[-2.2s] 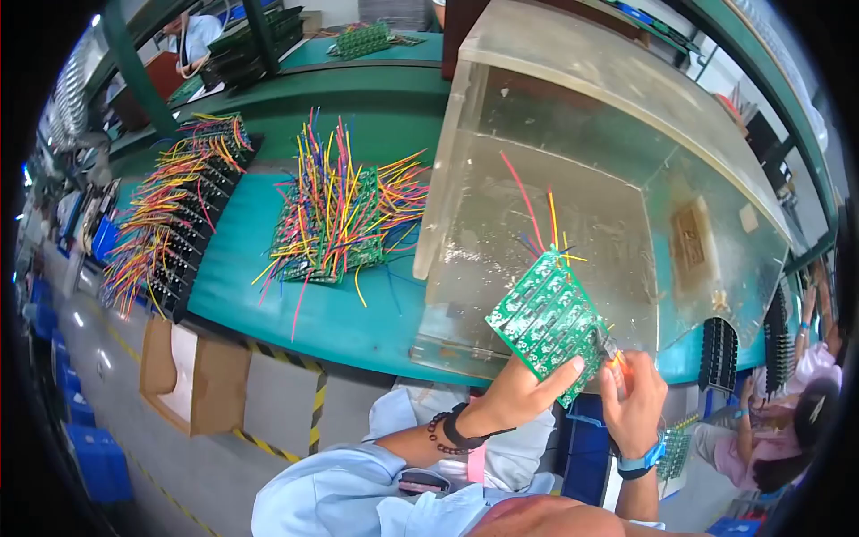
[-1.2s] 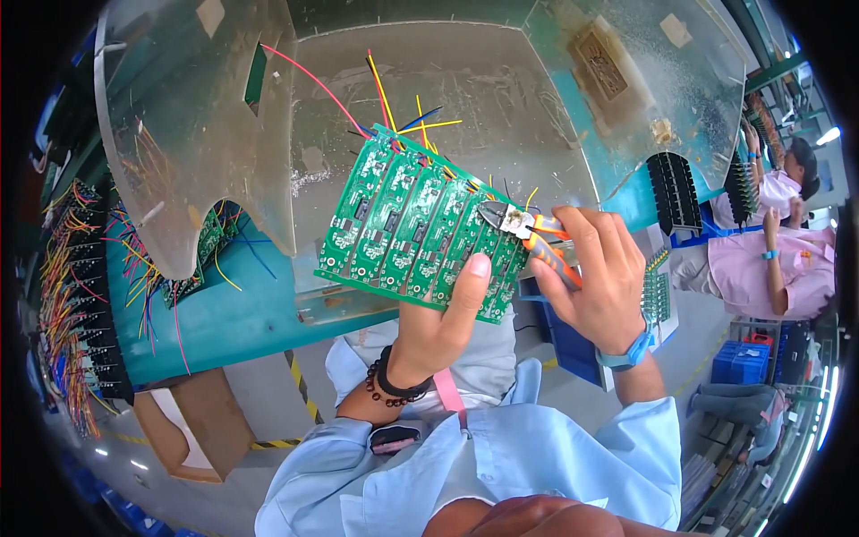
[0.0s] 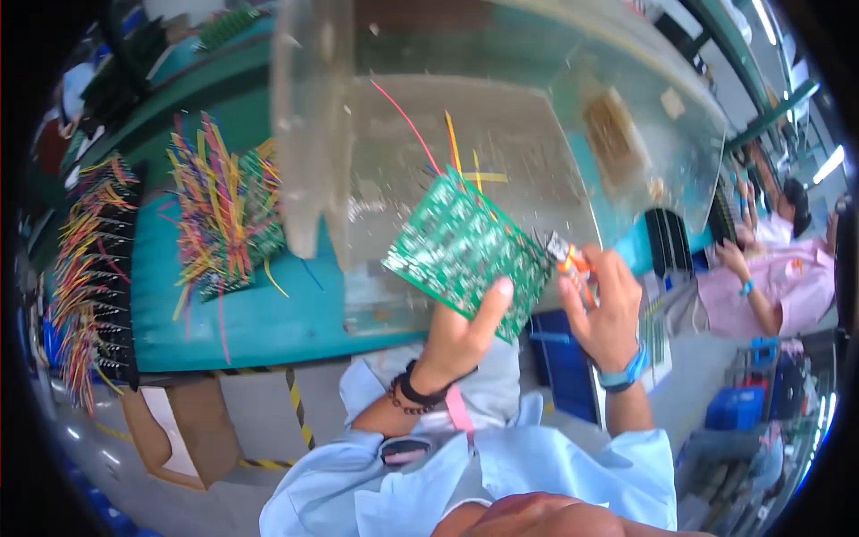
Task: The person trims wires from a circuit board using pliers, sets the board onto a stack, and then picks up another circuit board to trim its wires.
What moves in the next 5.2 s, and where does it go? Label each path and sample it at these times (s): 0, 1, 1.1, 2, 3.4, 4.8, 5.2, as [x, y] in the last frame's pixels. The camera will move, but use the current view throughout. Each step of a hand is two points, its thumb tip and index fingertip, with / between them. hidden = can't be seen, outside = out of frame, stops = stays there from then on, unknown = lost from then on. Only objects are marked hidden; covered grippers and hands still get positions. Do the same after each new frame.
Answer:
green circuit board panel with colored wires: [468, 252] [468, 262] [467, 262] [475, 260] [478, 262] [417, 253] [446, 257]
orange-handled cutting pliers: [574, 263] [545, 271] [541, 272] [541, 260] [532, 253] [489, 241] [593, 276]
left hand: [505, 289]/[508, 261] [512, 296]/[521, 271] [513, 295]/[521, 270] [518, 296]/[524, 270] [522, 296]/[527, 269] [462, 278]/[460, 247] [471, 277]/[469, 236]
right hand: [561, 285]/[581, 257] [545, 295]/[567, 256] [541, 297]/[563, 258] [538, 284]/[562, 252] [520, 279]/[547, 247] [488, 269]/[518, 242] [577, 292]/[601, 262]

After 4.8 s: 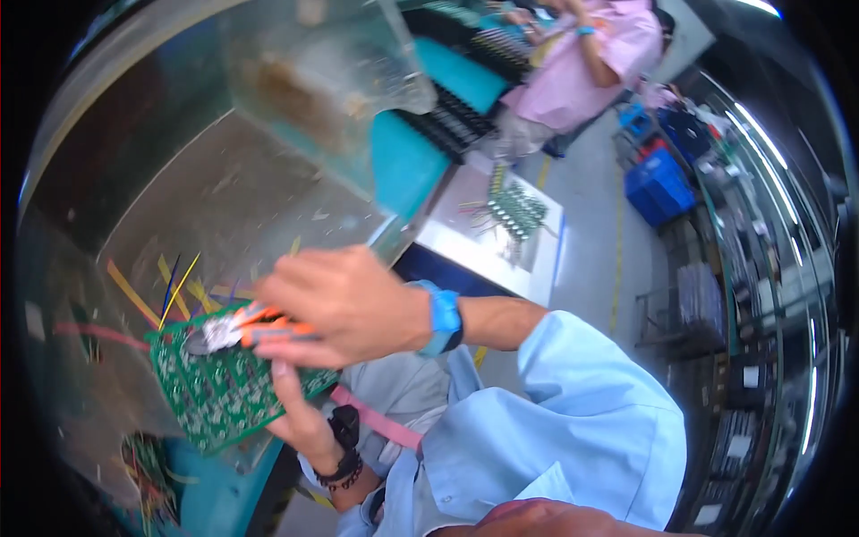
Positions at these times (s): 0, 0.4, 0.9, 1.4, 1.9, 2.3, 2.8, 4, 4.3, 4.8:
green circuit board panel with colored wires: [231, 376] [248, 361] [241, 368] [245, 369] [247, 370] [246, 368] [248, 364] [246, 368] [248, 363] [246, 372]
orange-handled cutting pliers: [252, 328] [384, 250] [387, 268] [390, 270] [396, 274] [398, 271] [389, 278] [384, 280] [388, 266] [375, 279]
left hand: [280, 359]/[258, 331] [275, 365]/[252, 319] [270, 380]/[247, 322] [274, 387]/[243, 336] [293, 385]/[240, 338] [292, 382]/[237, 339] [281, 387]/[250, 339] [296, 383]/[235, 343] [297, 380]/[238, 337] [302, 382]/[243, 341]
right hand: [276, 351]/[278, 299] [380, 280]/[381, 227] [395, 290]/[382, 229] [402, 282]/[381, 230] [405, 291]/[387, 236] [410, 293]/[397, 237] [402, 284]/[378, 237] [399, 287]/[378, 243] [396, 288]/[379, 233] [389, 289]/[369, 242]

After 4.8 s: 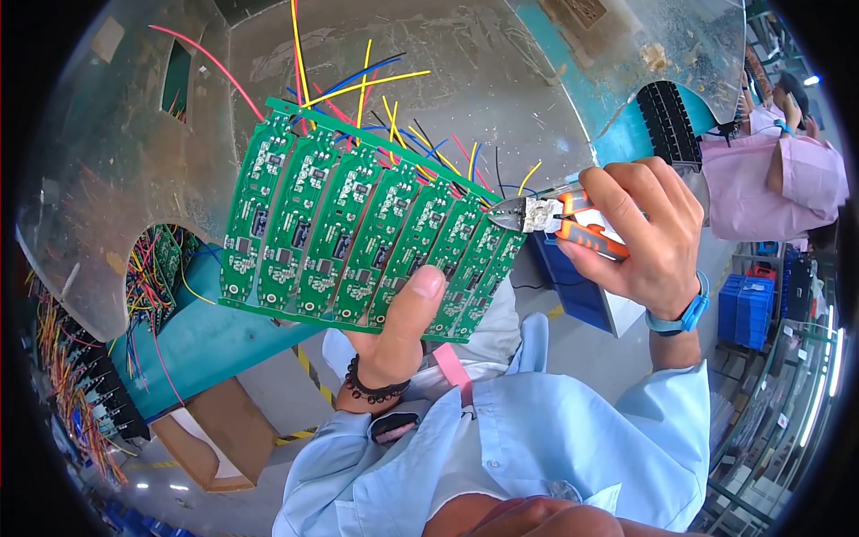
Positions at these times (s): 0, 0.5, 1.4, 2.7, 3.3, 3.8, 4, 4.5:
green circuit board panel with colored wires: [365, 228] [365, 219] [367, 225] [380, 217] [379, 225] [383, 219] [384, 222] [389, 226]
orange-handled cutting pliers: [564, 219] [556, 219] [556, 217] [553, 213] [551, 212] [569, 207] [555, 206] [549, 208]
left hand: [430, 278]/[383, 192] [424, 270]/[380, 189] [429, 270]/[401, 200] [443, 271]/[429, 212] [445, 276]/[431, 207] [445, 277]/[428, 205] [449, 273]/[426, 201] [455, 275]/[446, 215]
right hand: [566, 236]/[587, 180] [560, 233]/[578, 188] [563, 235]/[588, 181] [555, 240]/[577, 187] [552, 235]/[581, 174] [554, 233]/[582, 176] [557, 226]/[585, 163] [550, 230]/[574, 177]

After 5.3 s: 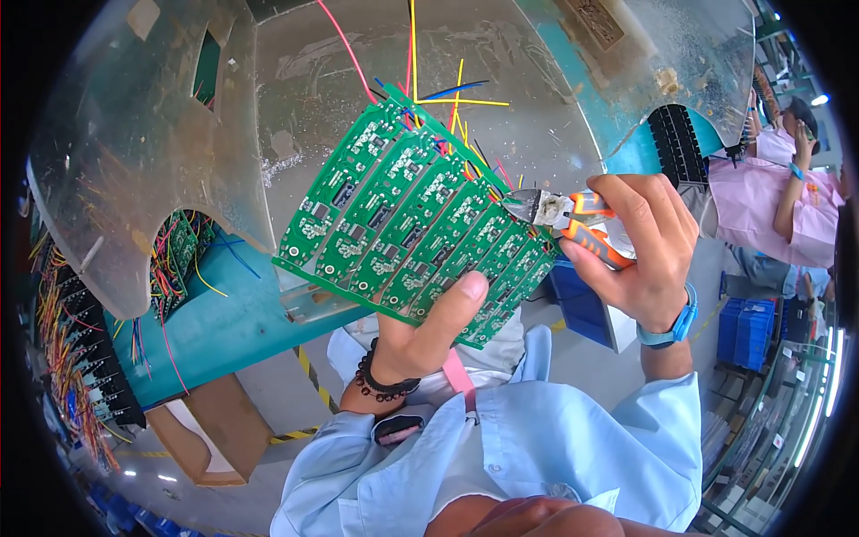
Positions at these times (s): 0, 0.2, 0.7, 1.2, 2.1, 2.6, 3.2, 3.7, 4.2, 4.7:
green circuit board panel with colored wires: [413, 223] [416, 225] [415, 231] [420, 228] [429, 222] [430, 225] [425, 224] [431, 228] stops
orange-handled cutting pliers: [570, 217] [572, 214] [564, 220] [568, 212] [560, 202] [561, 202] [555, 206] [556, 198] stops
left hand: [474, 288]/[465, 223] [474, 289]/[466, 223] [477, 285]/[476, 234] [482, 290]/[479, 237] [484, 278]/[490, 225] [485, 285]/[487, 233] [481, 286]/[484, 242] stops
right hand: [570, 241]/[598, 185] [568, 237]/[598, 183] [561, 239]/[592, 186] [567, 232]/[597, 176] [556, 227]/[586, 171] [557, 227]/[588, 173] [554, 234]/[582, 181] [556, 227]/[583, 169] [553, 215]/[581, 170] [558, 221]/[584, 166]

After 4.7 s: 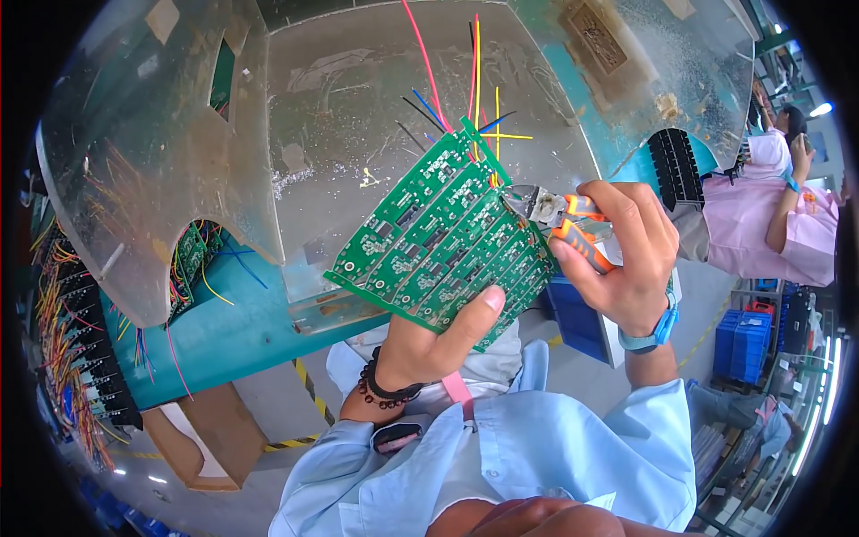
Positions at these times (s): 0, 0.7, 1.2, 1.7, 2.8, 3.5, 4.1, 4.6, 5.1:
green circuit board panel with colored wires: [443, 242] [450, 246] [450, 245] [451, 244] [452, 245] [458, 247] [457, 253] [460, 251] [463, 250]

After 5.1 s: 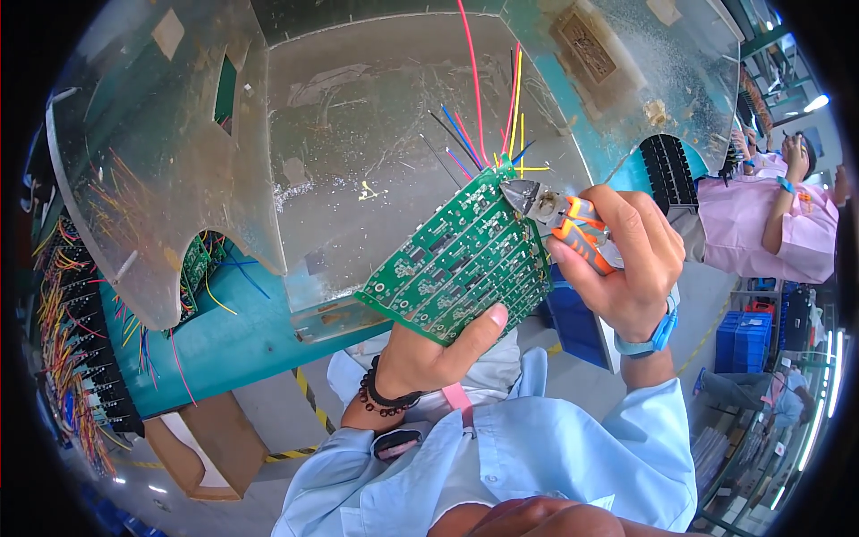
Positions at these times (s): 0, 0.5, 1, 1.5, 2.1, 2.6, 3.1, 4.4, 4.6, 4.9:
green circuit board panel with colored wires: [462, 258] [464, 259] [464, 262] [465, 259] [466, 257] [470, 299] [470, 302] [473, 305] stops
orange-handled cutting pliers: [564, 217] [564, 211] [554, 212] [558, 207] [557, 202] [570, 224] [563, 225] [556, 232] [549, 233] [557, 232]
left hand: [495, 313]/[502, 282] [498, 313]/[506, 284] [499, 310]/[500, 271] [502, 308]/[498, 270] [496, 316]/[504, 280] [472, 345]/[500, 311] [470, 351]/[497, 314] [469, 353]/[498, 310] [473, 354]/[503, 306] [476, 352]/[501, 302]
right hand: [559, 243]/[586, 195] [555, 234]/[585, 185] [549, 243]/[576, 197] [549, 231]/[581, 183] [549, 233]/[579, 184] [566, 248]/[591, 174] [570, 248]/[588, 179] [563, 252]/[587, 189] [556, 256]/[581, 193] [561, 258]/[585, 197]

